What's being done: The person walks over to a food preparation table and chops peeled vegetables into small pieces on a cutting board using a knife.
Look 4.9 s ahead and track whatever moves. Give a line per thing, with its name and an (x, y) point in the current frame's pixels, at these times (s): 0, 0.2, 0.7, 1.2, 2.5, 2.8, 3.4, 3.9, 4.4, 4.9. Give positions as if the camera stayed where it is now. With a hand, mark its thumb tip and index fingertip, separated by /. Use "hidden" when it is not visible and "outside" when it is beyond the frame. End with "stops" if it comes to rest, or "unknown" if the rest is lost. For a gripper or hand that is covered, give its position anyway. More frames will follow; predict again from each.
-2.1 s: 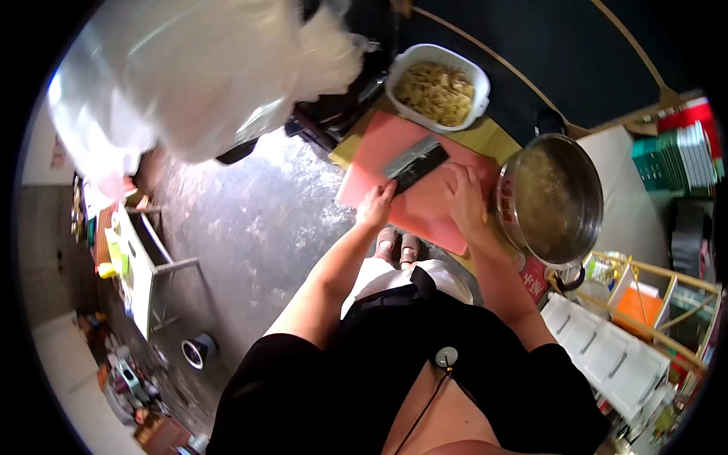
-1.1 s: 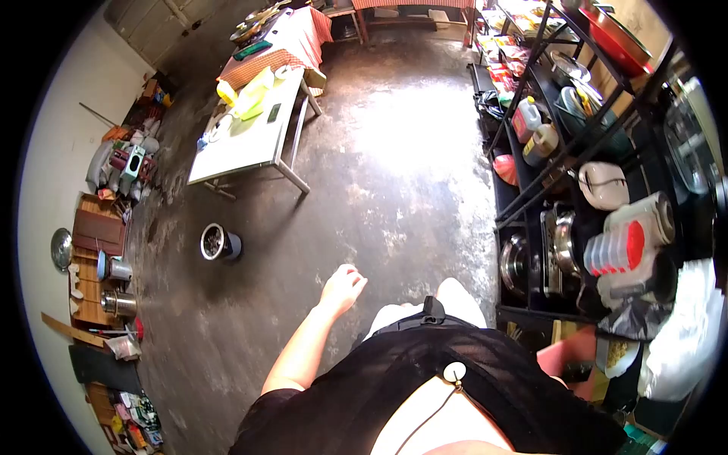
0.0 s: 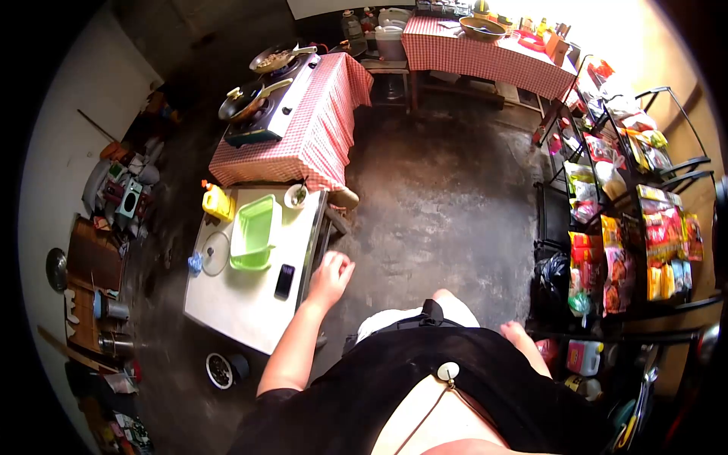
left hand: (353, 266)/(346, 265) (388, 151)/(383, 151) (342, 87)/(339, 89) (305, 61)/(304, 62) (416, 128)/(417, 129) (428, 226)/(424, 228) (496, 453)/outside outside outside outside
right hand: (500, 328)/(502, 332) (508, 293)/(510, 299) (441, 106)/(449, 109) (331, 59)/(335, 59) (333, 169)/(335, 169) (325, 203)/(328, 199) (329, 433)/(329, 430) (335, 447)/(334, 445) outside outside

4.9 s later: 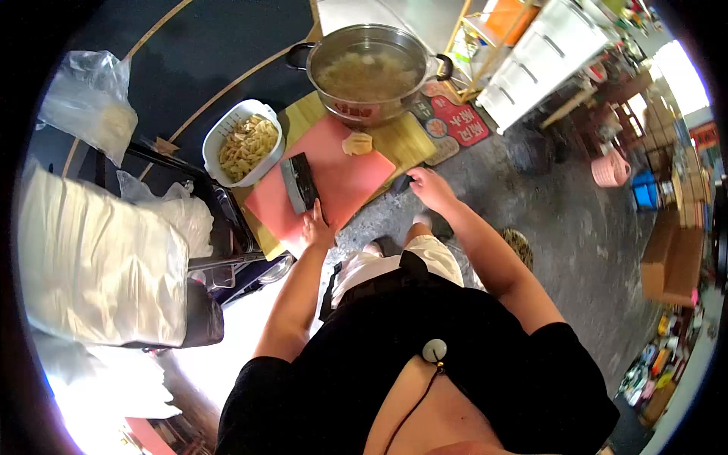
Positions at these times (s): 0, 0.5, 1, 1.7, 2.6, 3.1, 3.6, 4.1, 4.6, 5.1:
cleaver with dark blade: (301, 188) (311, 197) (308, 186) (311, 180) (305, 180) (323, 178) (324, 178) (304, 183) (330, 177) (318, 172)
pale yellow peeled vegetable chunk: (357, 143) (350, 145) (324, 171) (328, 169) (330, 173) (337, 177) (337, 174) stops
left hand: (335, 222)/(315, 198) (337, 220)/(315, 210) (319, 212)/(318, 214) (322, 207)/(314, 208) (313, 209)/(319, 210) (328, 207)/(322, 208) (331, 211)/(329, 212) (310, 212)/(321, 217) (333, 209)/(330, 210) (323, 207)/(325, 207)
right hand: (412, 183)/(409, 175) (365, 154)/(347, 140) (328, 180)/(321, 161) (322, 170)/(326, 163) (328, 163)/(327, 164) (334, 180)/(337, 169) (337, 174)/(341, 166) (339, 168)/(339, 160) (335, 173)/(338, 152) (334, 174)/(332, 160)

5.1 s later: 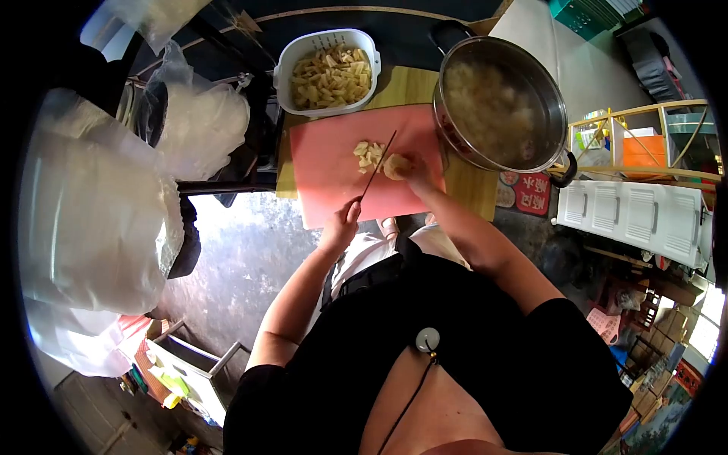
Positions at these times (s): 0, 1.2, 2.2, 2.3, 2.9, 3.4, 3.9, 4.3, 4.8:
cleaver with dark blade: (378, 166) (367, 165) (391, 179) (374, 166) (388, 177) (390, 175) (377, 163) (382, 168) (371, 170)
right hand: (391, 170)/(400, 154) (393, 175)/(406, 161) (399, 171)/(409, 162) (404, 162)/(405, 162) (394, 175)/(405, 156) (400, 174)/(412, 162) (402, 172)/(408, 162) (400, 176)/(408, 160) (398, 177)/(402, 160)

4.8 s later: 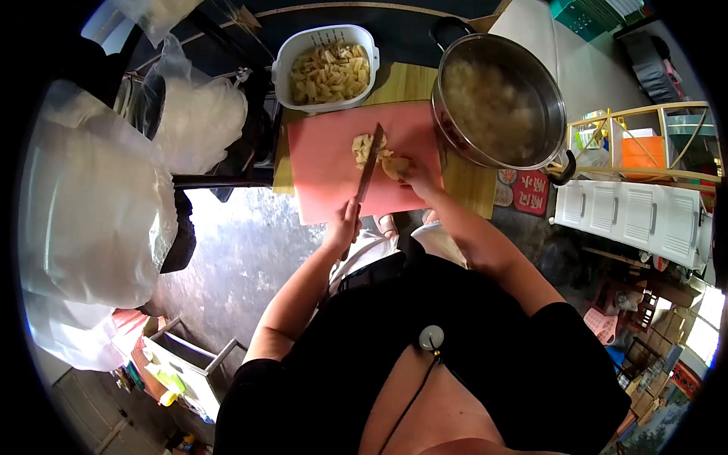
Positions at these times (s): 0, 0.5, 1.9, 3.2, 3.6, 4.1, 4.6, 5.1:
cleaver with dark blade: (369, 166) (390, 176) (395, 177) (375, 165) (375, 164) (375, 174) (388, 167) (383, 161)
pale yellow peeled vegetable chunk: (396, 167) (406, 167) (407, 168) (416, 148) (402, 162) (402, 164) stops
left hand: (355, 203)/(360, 201) (367, 209)/(363, 201) (373, 209)/(367, 194) (353, 197)/(355, 213) (351, 202)/(359, 203) (351, 203)/(355, 221) (365, 201)/(366, 193) (361, 202)/(363, 197)
right hand: (395, 173)/(400, 156) (402, 171)/(405, 155) (394, 171)/(405, 162) (422, 156)/(429, 145) (409, 164)/(417, 153) (405, 166)/(409, 158) (394, 171)/(406, 156) (403, 173)/(407, 157)

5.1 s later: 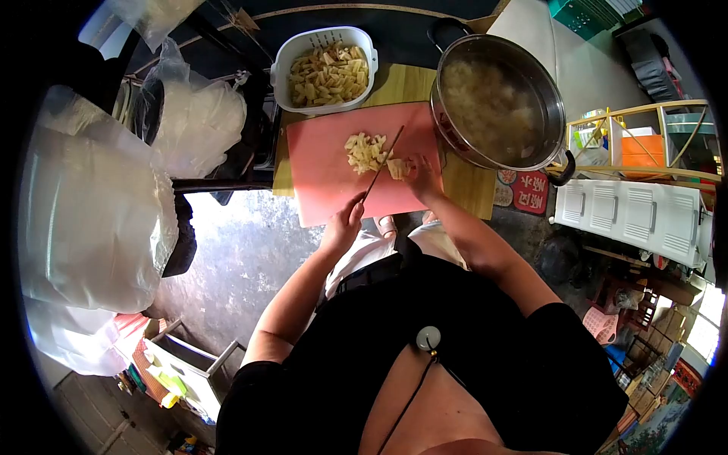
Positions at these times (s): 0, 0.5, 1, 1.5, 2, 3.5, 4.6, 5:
cleaver with dark blade: (382, 164) (386, 169) (394, 173) (393, 172) (399, 178) (381, 170) (377, 175) (381, 180)
pale yellow peeled vegetable chunk: (398, 168) (400, 165) (400, 166) (400, 164) (403, 164) (407, 169) (409, 167) (413, 166)
left hand: (361, 204)/(363, 199) (367, 205)/(364, 196) (372, 205)/(372, 199) (368, 204)/(367, 198) (375, 209)/(373, 202) (358, 204)/(362, 206) (359, 208)/(363, 216) (359, 213)/(364, 215)
right hand: (402, 175)/(406, 159) (396, 175)/(411, 161) (408, 171)/(413, 161) (403, 170)/(408, 160) (406, 174)/(410, 164) (410, 177)/(414, 166) (412, 166)/(413, 165) (418, 162)/(414, 163)

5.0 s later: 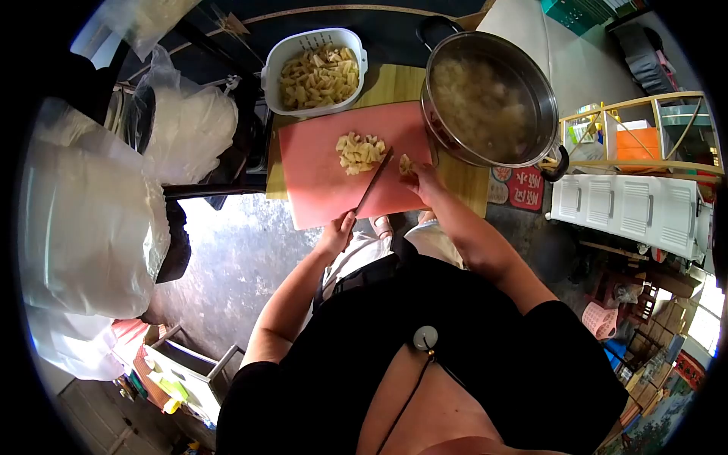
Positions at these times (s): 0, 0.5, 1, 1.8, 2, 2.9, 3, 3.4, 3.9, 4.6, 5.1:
cleaver with dark blade: (373, 181) (367, 173) (365, 168) (374, 169) (370, 163) (385, 174) (381, 168) (365, 168) (376, 169) stops
pale yellow peeled vegetable chunk: (405, 166) (394, 167) (398, 165) (395, 168) (392, 167) (394, 162) (394, 162) (394, 168) (405, 163) (412, 165) (391, 162)
left hand: (352, 214)/(357, 216) (345, 206)/(350, 209) (348, 199)/(350, 215) (350, 199)/(354, 215) (351, 199)/(354, 195) (361, 205)/(359, 196) (361, 204)/(360, 200) (343, 199)/(349, 215) (356, 205)/(361, 215) (356, 195)/(364, 209) (359, 205)/(358, 203)
right hand: (410, 161)/(406, 163) (400, 168)/(408, 158) (402, 162)/(404, 160) (399, 169)/(405, 164) (395, 169)/(403, 164) (395, 165)/(403, 165) (392, 160)/(401, 160) (402, 169)/(407, 161) (402, 162)/(412, 158) (411, 164)/(419, 158) (393, 163)/(403, 157)

